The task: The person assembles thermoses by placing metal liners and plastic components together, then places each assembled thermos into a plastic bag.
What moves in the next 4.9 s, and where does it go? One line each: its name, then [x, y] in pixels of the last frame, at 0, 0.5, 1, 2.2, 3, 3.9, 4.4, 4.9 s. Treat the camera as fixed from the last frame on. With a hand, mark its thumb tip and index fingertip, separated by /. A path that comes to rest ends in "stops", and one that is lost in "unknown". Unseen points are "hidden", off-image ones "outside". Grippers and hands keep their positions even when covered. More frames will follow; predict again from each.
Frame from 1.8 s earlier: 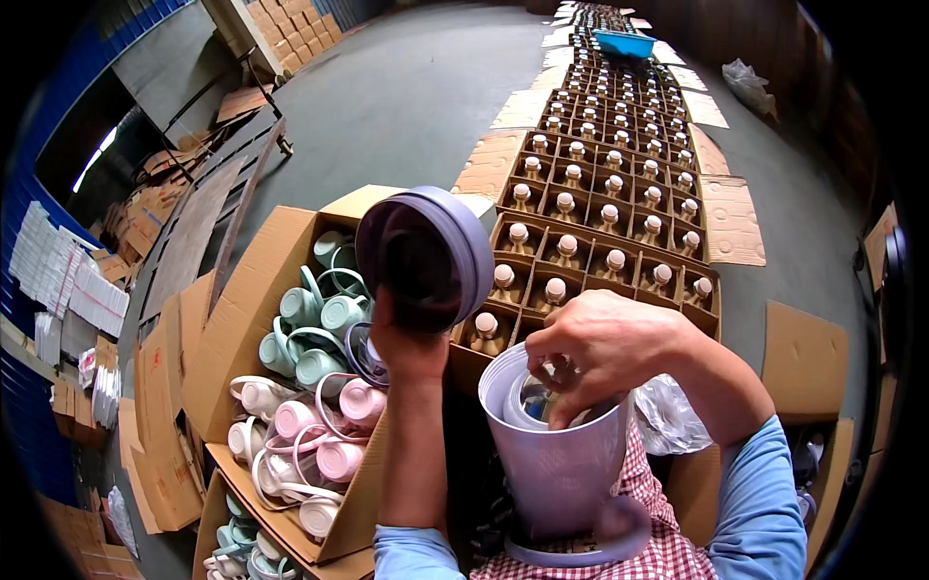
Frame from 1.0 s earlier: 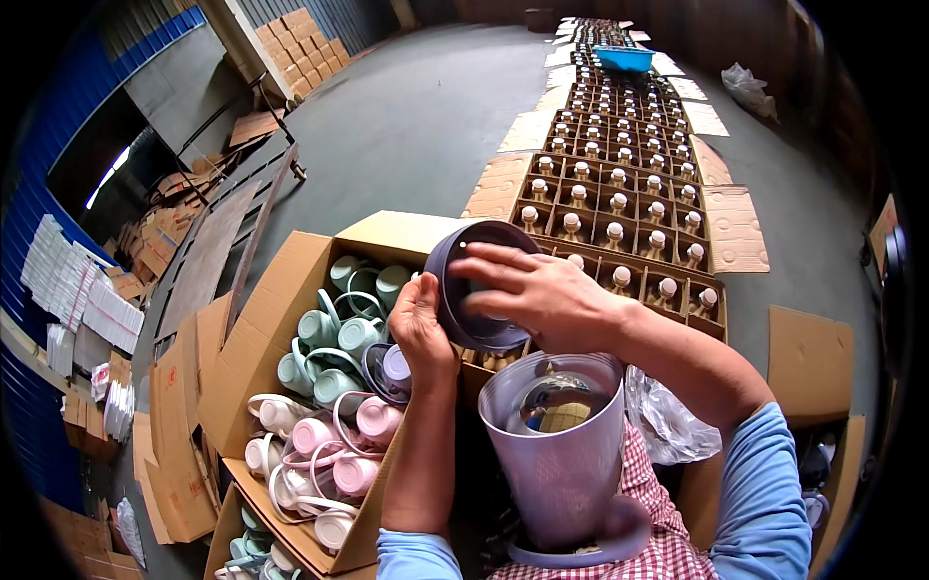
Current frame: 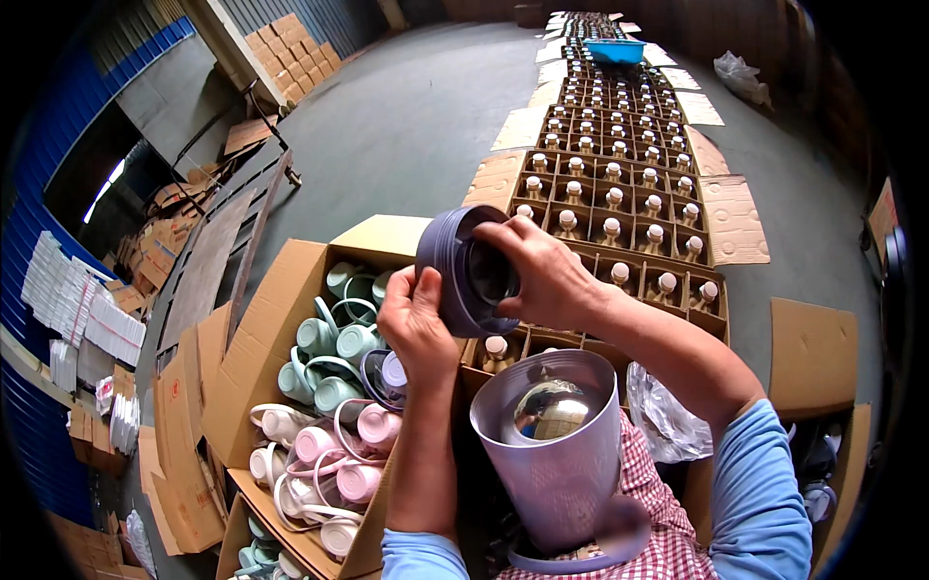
purple thermos body: [552, 461] [552, 461] [552, 461] [571, 464] [562, 466] [563, 487] [551, 478] [532, 488]
purple round base cap: [467, 271] [460, 270] [458, 270] [536, 379] [532, 391] [552, 402] [543, 383] [566, 379]
left hand: [437, 265]/[439, 272] [441, 273]/[432, 270] [434, 276]/[429, 269] [514, 441]/[516, 390] [515, 441]/[518, 397] [477, 357]/[540, 369] [495, 330]/[540, 359] [543, 402]/[545, 356]
right hand: [499, 295]/[480, 232] [480, 305]/[483, 249] [489, 303]/[482, 225] [574, 324]/[562, 348] [599, 327]/[509, 319] [598, 355]/[579, 374] [553, 368]/[556, 361] [632, 269]/[567, 280]

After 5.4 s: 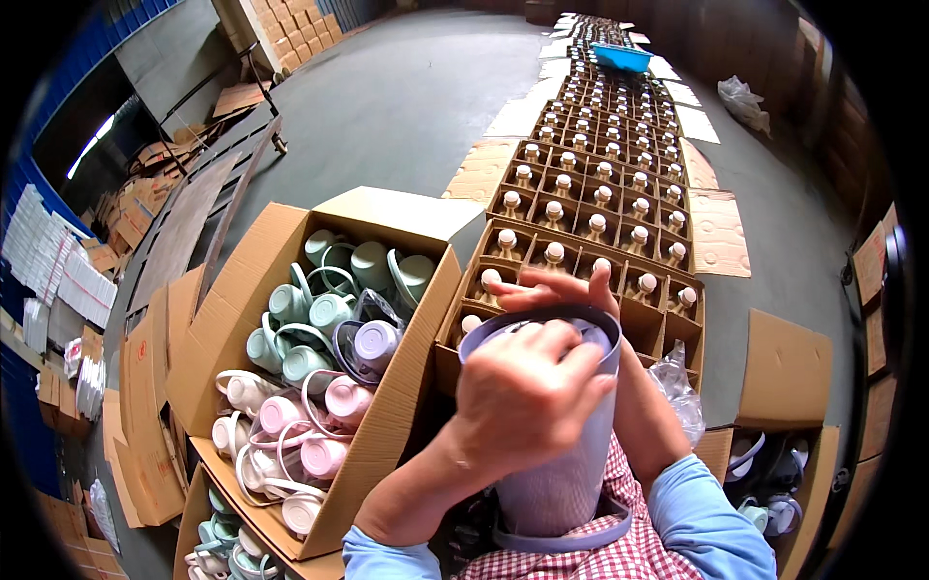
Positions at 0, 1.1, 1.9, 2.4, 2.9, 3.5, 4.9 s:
purple thermos body: [559, 464] [566, 465] [572, 463] [568, 463] [553, 489] [590, 504] [564, 425]
purple round base cap: [559, 336] [557, 338] [558, 335] [548, 342] [538, 405] [581, 442] [568, 336]
clear plastic bag: [676, 394] [676, 394] [676, 394] [676, 394] [676, 394] [676, 394] [537, 278]
left hand: [601, 388]/[589, 358] [588, 381]/[581, 354] [595, 383]/[588, 352] [587, 388]/[587, 366] [526, 357]/[555, 368] [494, 390]/[524, 402] [468, 311]/[466, 307]
right hand: [613, 265]/[515, 277] [603, 260]/[498, 282] [557, 260]/[533, 273] [553, 287]/[532, 299] [561, 403]/[531, 397] [588, 404]/[597, 391] [614, 270]/[597, 267]

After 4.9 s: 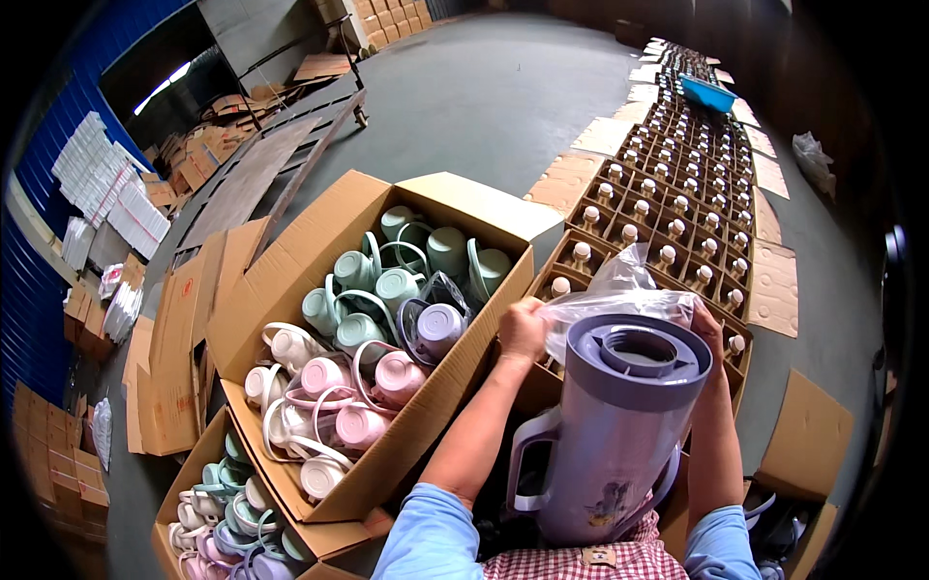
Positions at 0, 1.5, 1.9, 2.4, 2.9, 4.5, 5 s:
purple thermos body: [613, 442] [591, 376] [619, 371] [634, 351] [664, 322] [436, 217] [406, 226]
clear plastic bag: [617, 294] [583, 378] [614, 372] [628, 355] [659, 325] [430, 235] [400, 263]
green thermos body: [491, 271] [491, 271] [488, 266] [476, 270] [431, 316] [574, 373] [574, 373]
clear plastic bag: hidden hidden hidden [478, 278] [443, 290] [340, 309] [360, 328]
left hand: [546, 312]/[544, 307] [648, 442]/[653, 422] [492, 274]/[469, 256] [459, 248]/[452, 247] [406, 437]/[388, 442] [228, 325]/[223, 315] [384, 271]/[380, 253]
right hand: [693, 303]/[677, 297] [637, 519]/[632, 521] [712, 480]/[700, 485] [750, 455]/[732, 473] [804, 438]/[783, 441] [405, 130]/[401, 157] [370, 120]/[363, 143]

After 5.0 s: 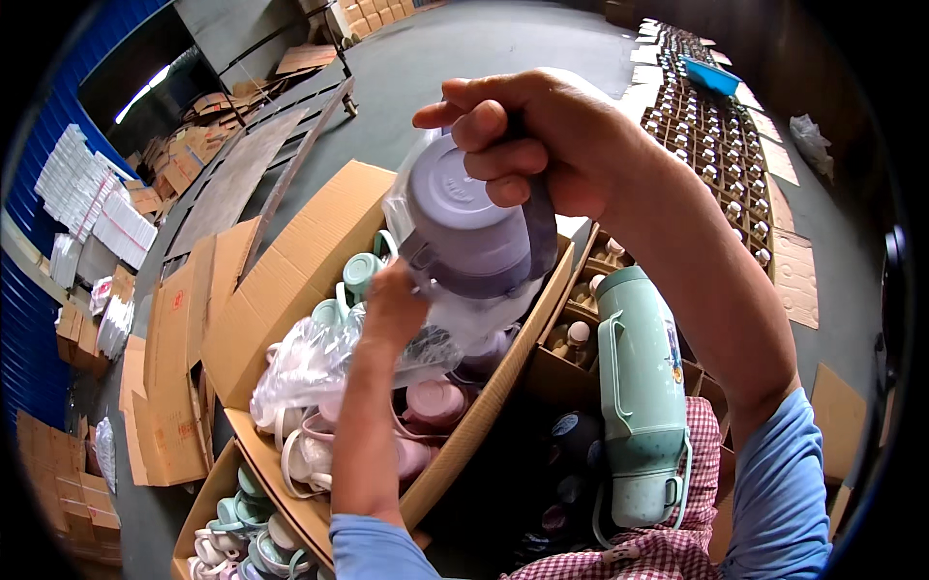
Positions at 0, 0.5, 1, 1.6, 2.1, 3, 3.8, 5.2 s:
purple thermos body: [476, 232] [501, 261] [499, 253] [524, 258] [556, 269] stops
clear plastic bag: [476, 283] [512, 290] [514, 288] [523, 273] [545, 283] stops
green thermos body: [640, 389] [640, 389] [640, 389] [651, 389] [686, 394] [693, 466] [671, 438] [671, 438]
green round base cap: [621, 280] [621, 280] [621, 280] [644, 279] [700, 275] [756, 376] [694, 363] [617, 260]
left hand: [425, 279]/[418, 257] [458, 296]/[456, 280] [487, 266]/[473, 223] [521, 288]/[515, 256] [633, 384]/[631, 345] [678, 413]/[685, 393] [565, 325]/[633, 235] [591, 223]/[591, 223]
right hand: [447, 87]/[428, 120] [503, 197]/[503, 200] [535, 256]/[505, 229] [646, 269]/[643, 267] [698, 276]/[700, 255] [790, 388]/[770, 369] [746, 389]/[703, 283] [634, 290]/[616, 262]

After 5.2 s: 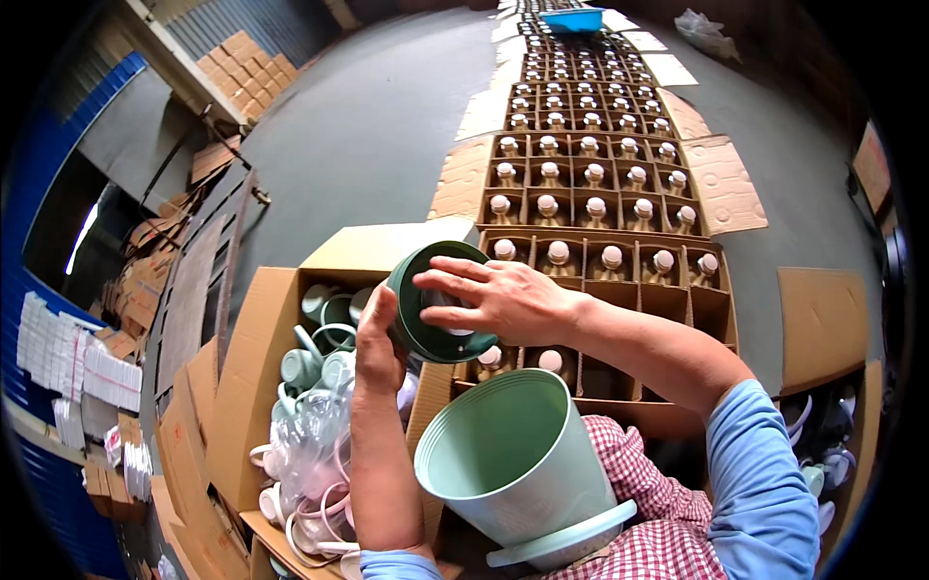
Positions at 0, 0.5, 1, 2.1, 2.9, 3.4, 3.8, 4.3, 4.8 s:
green thermos body: [523, 471] [523, 471] [523, 471] [523, 471] [523, 471] [570, 476] [555, 488] [576, 489] [581, 486]
green round base cap: [443, 302] [436, 331] [406, 311] [388, 329] [450, 377] [541, 376] [518, 395] [549, 378] [562, 375]
shiny silver thermos liner: hidden [550, 311] [479, 257] [536, 428] [537, 441] hidden hidden hidden hidden
left hand: [390, 286]/[410, 274] [395, 327]/[409, 312] [466, 317]/[488, 296] [323, 360]/[341, 317] [415, 496]/[379, 390] [563, 448]/[533, 401] [476, 472]/[479, 412] [555, 434]/[531, 394] [552, 436]/[540, 402]
right hand: [473, 322]/[432, 310] [552, 318]/[545, 298] [517, 321]/[439, 307] [519, 437]/[536, 374] [557, 309]/[536, 313] [557, 309]/[546, 335] [574, 303]/[541, 338] [625, 269]/[497, 283] [636, 274]/[505, 293]

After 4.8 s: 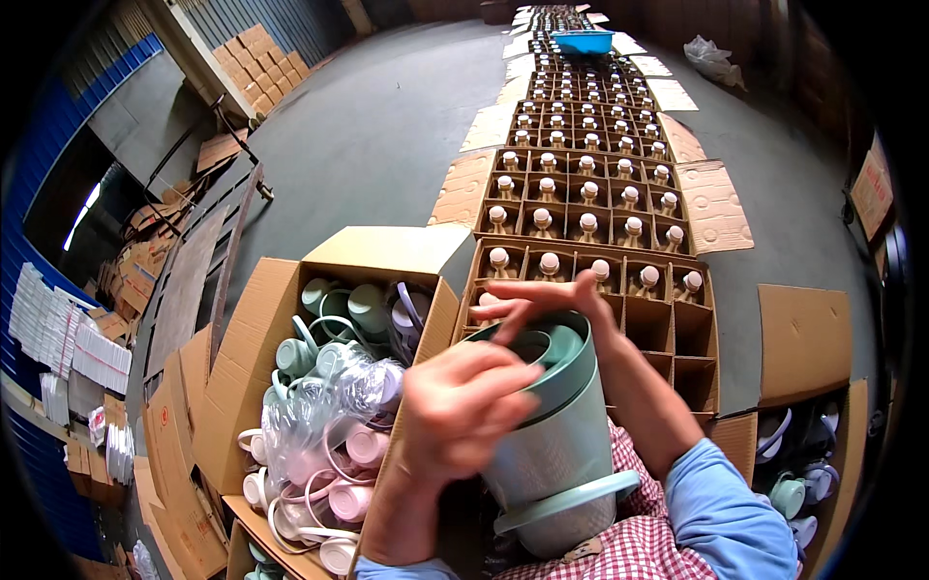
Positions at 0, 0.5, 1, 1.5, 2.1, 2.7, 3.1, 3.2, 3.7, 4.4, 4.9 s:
green thermos body: [552, 461] [523, 460] [548, 461] [522, 461] [553, 532] [532, 561] [523, 543] [516, 535] [532, 504] stops
green round base cap: [537, 362] [503, 375] [550, 345] [540, 371] [559, 483] [491, 519] [487, 504] [486, 489] [514, 429] stops
clear plastic bag: [327, 403] [327, 403] [327, 403] [327, 403] [327, 403] [327, 403] [327, 403] [327, 403] [296, 420] [338, 428] outside
left hand: [523, 403]/[515, 380] [477, 412]/[483, 384] [560, 384]/[542, 351] [532, 397]/[513, 383] [525, 368]/[568, 366] [470, 414]/[521, 426] [481, 418]/[514, 408] [473, 426]/[497, 411] [312, 414]/[307, 413] [366, 455]/[385, 392] [457, 545]/[469, 548]
right hand: [601, 271]/[489, 288] [611, 290]/[498, 294] [588, 257]/[480, 293] [595, 285]/[505, 348] [559, 469]/[528, 457] [528, 508]/[510, 516] [502, 508]/[486, 504] [495, 491]/[482, 484] [491, 282]/[491, 284] [514, 317]/[502, 312] [630, 491]/[628, 488]

